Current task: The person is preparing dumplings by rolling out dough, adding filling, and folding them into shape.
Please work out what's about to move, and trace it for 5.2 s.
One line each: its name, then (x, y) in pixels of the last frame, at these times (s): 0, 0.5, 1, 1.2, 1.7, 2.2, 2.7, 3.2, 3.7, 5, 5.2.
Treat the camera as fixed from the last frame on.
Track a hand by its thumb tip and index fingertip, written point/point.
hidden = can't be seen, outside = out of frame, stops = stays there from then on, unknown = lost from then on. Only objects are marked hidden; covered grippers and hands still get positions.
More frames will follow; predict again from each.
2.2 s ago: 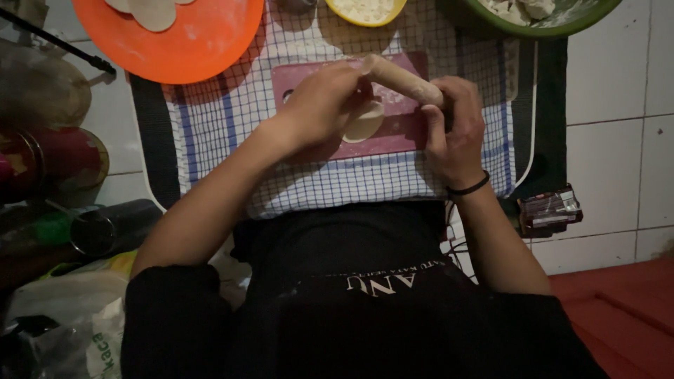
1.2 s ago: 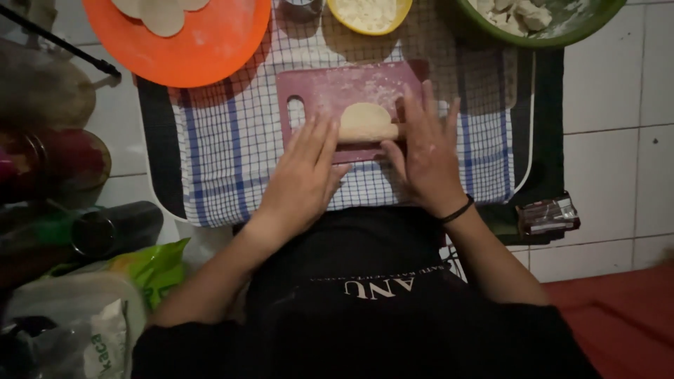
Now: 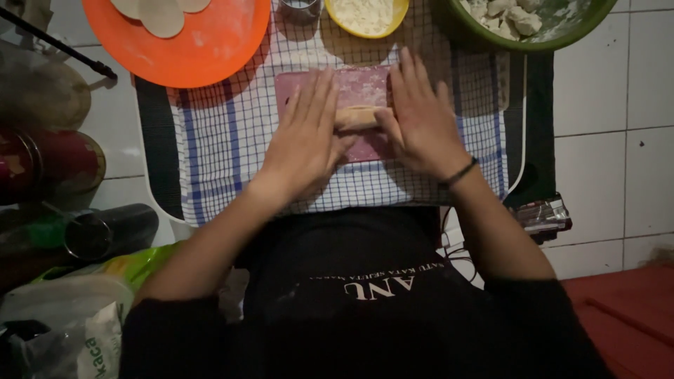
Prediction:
wooden rolling pin: (363, 117) (368, 131) (376, 112) (377, 103) (368, 87) (366, 81) (366, 120) (363, 100) (363, 102) (358, 113) (358, 129)
flat dough round: (361, 114) (368, 131) (372, 133) (370, 128) (364, 119) (364, 119) (365, 118) (362, 119) (363, 123) (361, 116) (361, 112)
left hand: (356, 132)/(334, 78) (346, 151)/(344, 126) (372, 126)/(362, 106) (365, 121)/(365, 97) (340, 98)/(339, 79) (338, 94)/(340, 65) (347, 146)/(343, 109) (359, 117)/(333, 64) (347, 104)/(328, 54) (342, 132)/(327, 81) (339, 169)/(326, 120)
right hand: (376, 107)/(394, 63) (392, 136)/(393, 111) (396, 121)/(397, 109) (397, 115)/(392, 95) (393, 93)/(394, 77) (405, 83)/(393, 66) (387, 134)/(393, 95) (380, 94)/(396, 48) (385, 95)/(395, 48) (369, 124)/(389, 71) (369, 164)/(390, 108)

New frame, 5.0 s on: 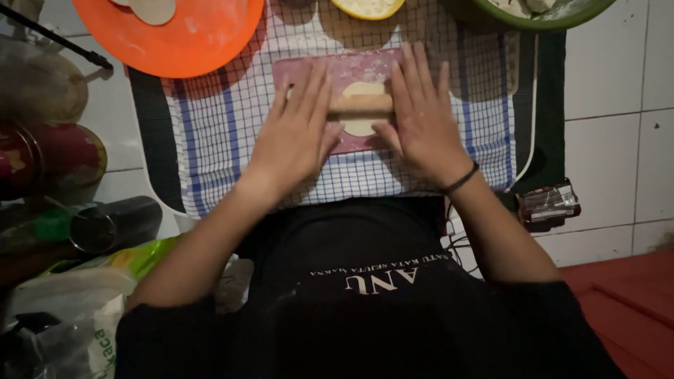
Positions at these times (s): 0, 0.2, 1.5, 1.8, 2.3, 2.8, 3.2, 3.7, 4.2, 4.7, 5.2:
wooden rolling pin: (360, 105) (360, 122) (455, 65) (456, 64) (453, 62) (454, 59) (458, 56) (456, 54) (455, 53) (454, 51) (465, 62)
flat dough round: (363, 108) (363, 104) (370, 121) (371, 123) (378, 127) (365, 99) stops
metal ring cutter: outside outside outside outside outside outside outside (356, 67) (361, 84) (361, 87) (370, 93)
left hand: (344, 125)/(327, 73) (341, 163)/(327, 114) (359, 100)/(359, 82) (364, 102)/(360, 100) (381, 129)/(389, 124) (345, 74)/(347, 55) (305, 2)/outside (361, 99)/(341, 75) (365, 112)/(344, 95) (364, 112)/(345, 97) (355, 93)/(364, 65)
right hand: (371, 117)/(392, 61) (372, 158)/(393, 100) (475, 106)/(487, 81) (472, 100)/(483, 83) (469, 100)/(483, 81) (472, 100)/(485, 76) (475, 104)/(489, 78) (466, 99)/(483, 75) (464, 98)/(481, 76) (464, 97)/(481, 78) (354, 115)/(385, 61)

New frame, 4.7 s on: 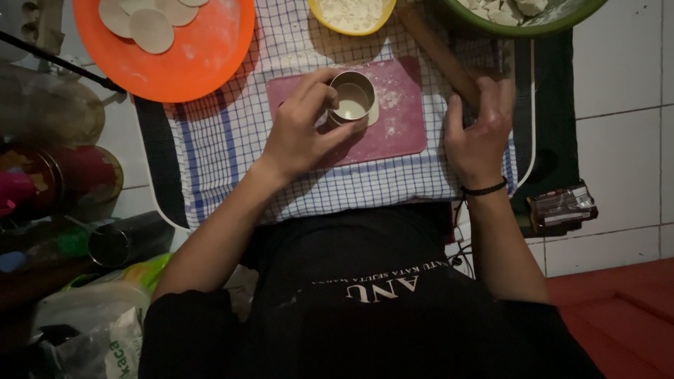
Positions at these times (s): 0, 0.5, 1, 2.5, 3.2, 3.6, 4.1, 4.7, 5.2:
metal ring cutter: (351, 97) (356, 103) (352, 101) (354, 102) (352, 100) (352, 98) (353, 98) (351, 103) (343, 113)
left hand: (358, 121)/(338, 107) (345, 104)/(352, 77) (342, 106)/(349, 79) (338, 140)/(340, 79) (338, 135)/(339, 84) (337, 135)/(337, 82) (339, 134)/(336, 83) (337, 139)/(336, 80) (345, 144)/(338, 79)
right hand: (457, 100)/(472, 81) (347, 124)/(372, 71) (351, 122)/(359, 80) (337, 124)/(346, 85) (342, 122)/(341, 85) (338, 124)/(337, 81) (340, 126)/(340, 82) (336, 134)/(339, 92) (329, 169)/(333, 74)

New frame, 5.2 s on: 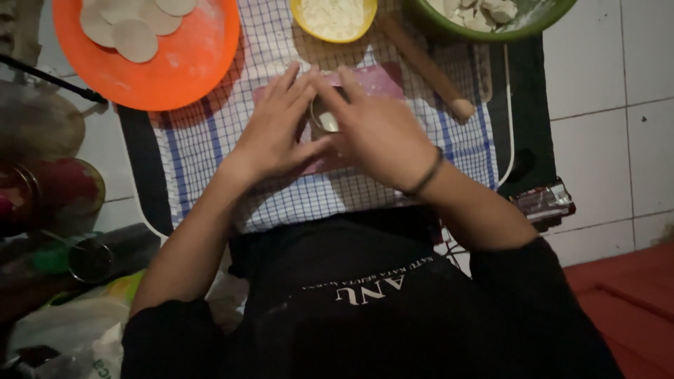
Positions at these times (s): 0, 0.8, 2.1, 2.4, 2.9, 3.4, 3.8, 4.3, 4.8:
metal ring cutter: (330, 109) (270, 33) (270, 16) stops
dough trimmings: hidden (357, 113) (337, 115) (341, 116) (341, 117) (316, 135) (326, 133) (323, 136) (324, 129)
left hand: (332, 142)/(322, 77) (293, 46)/(259, 55) (333, 133)/(333, 108) (343, 131)/(335, 109) (341, 123)/(344, 122) (316, 138)/(313, 136) (328, 157)/(323, 135) (325, 140)/(319, 139) (316, 132)/(319, 133)
right hand: (316, 167)/(318, 71) (364, 101)/(359, 78) (338, 108)/(341, 103) (359, 109)/(353, 108) (343, 122)/(340, 102) (327, 143)/(320, 129) (326, 136)/(321, 118) (323, 138)/(319, 125) (329, 128)/(322, 121)

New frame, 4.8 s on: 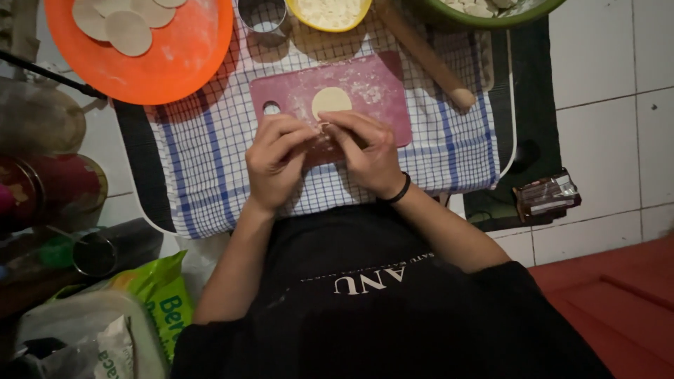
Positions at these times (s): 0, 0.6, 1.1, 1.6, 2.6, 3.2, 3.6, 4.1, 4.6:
dough trimmings: (322, 127) (323, 139) (331, 127) (329, 133) (318, 126) (337, 118) (349, 113) (349, 126) (339, 130)
left hand: (313, 131)/(316, 132) (317, 137)/(306, 128) (309, 134)/(307, 116) (303, 125)/(310, 117) (300, 123)/(310, 118) (299, 122)/(309, 117) (300, 122)/(309, 116) (301, 122)/(310, 118) (301, 123)/(310, 122)
right hand: (326, 126)/(319, 119) (315, 142)/(311, 134) (322, 136)/(316, 122) (325, 130)/(315, 132) (326, 132)/(313, 130) (373, 111)/(356, 105) (354, 117)/(345, 91) (343, 130)/(337, 124) (325, 136)/(325, 112)

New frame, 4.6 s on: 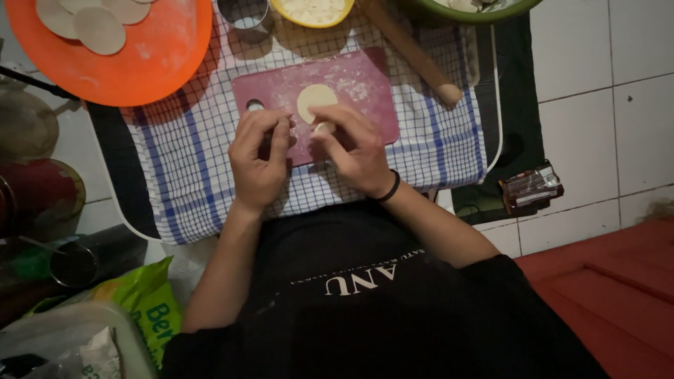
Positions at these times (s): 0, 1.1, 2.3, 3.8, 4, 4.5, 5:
flat dough round: (316, 101) (316, 101) (316, 101) (316, 101) (316, 101) (322, 114) (317, 122)
dough trimmings: (324, 128) (313, 139) (313, 125) hidden hidden hidden hidden
left hand: (286, 122)/(295, 121) (289, 122)/(297, 119) (291, 122)/(299, 120) (296, 123)/(297, 117) (313, 128)/(297, 105) (317, 134)/(305, 107) (327, 136)/(304, 106)
right hand: (310, 135)/(310, 110) (309, 134)/(298, 135) (310, 129)/(311, 91) (349, 111)/(334, 90) (338, 113)/(332, 95) (325, 119)/(332, 99) (325, 113)/(315, 100)

